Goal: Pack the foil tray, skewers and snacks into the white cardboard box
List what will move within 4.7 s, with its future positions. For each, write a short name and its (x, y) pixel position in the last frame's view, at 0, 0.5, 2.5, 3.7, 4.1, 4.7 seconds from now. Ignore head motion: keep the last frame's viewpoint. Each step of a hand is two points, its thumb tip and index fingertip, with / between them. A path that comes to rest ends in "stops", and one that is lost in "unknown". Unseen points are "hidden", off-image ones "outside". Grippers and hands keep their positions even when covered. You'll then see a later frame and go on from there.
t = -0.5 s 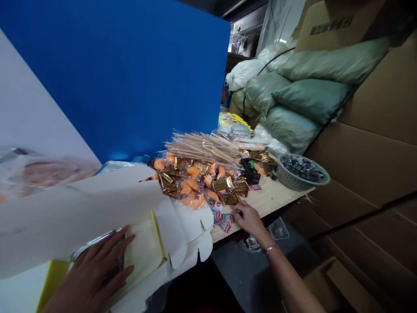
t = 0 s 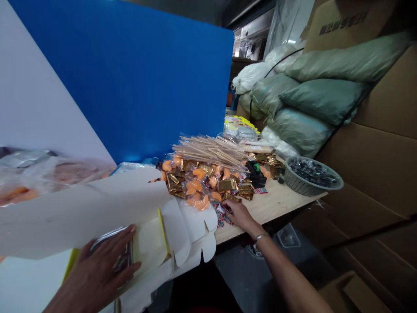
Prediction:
foil tray: (115, 250) (109, 272) (89, 251) (94, 284) stops
small bundle of wooden skewers: hidden hidden (183, 157) (118, 259) (123, 268) (131, 233)
left hand: (130, 262)/(135, 234) (108, 289)/(112, 256) (114, 258)/(116, 238) (88, 298)/(115, 274) outside/(98, 293) (110, 253)/(127, 240)
right hand: (229, 213)/(222, 210) (223, 207)/(220, 205) (192, 157)/(191, 162) (147, 226)/(141, 219) (137, 225)/(138, 229) (151, 212)/(148, 211)

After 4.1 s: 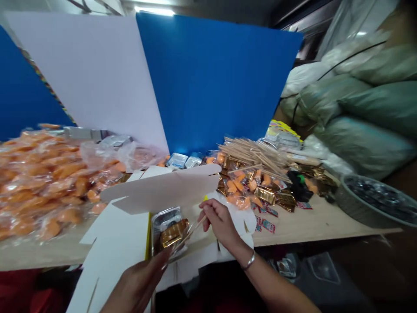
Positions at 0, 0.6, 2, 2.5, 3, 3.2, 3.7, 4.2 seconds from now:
small bundle of wooden skewers: (189, 234) (191, 208) hidden (169, 242) (169, 242) (169, 242) hidden hidden
wrapped orange snack: hidden hidden (228, 183) (210, 206) (191, 229) (178, 236) (198, 210) (188, 211)
wrapped orange snack: hidden hidden hidden hidden (37, 250) (50, 262) hidden hidden
left hand: (160, 262)/(172, 246) (179, 219)/(187, 213) (197, 245)/(201, 228) (86, 229)/(94, 223) (44, 243)/(42, 241) (70, 263)/(56, 256) (178, 218)/(180, 221) (170, 213)/(174, 204)
right hand: (205, 204)/(201, 206) (209, 196)/(205, 194) (229, 185)/(227, 177) (191, 234)/(184, 227) (196, 228)/(193, 221) (180, 245)/(175, 237) (198, 211)/(203, 187) (190, 219)/(185, 218)

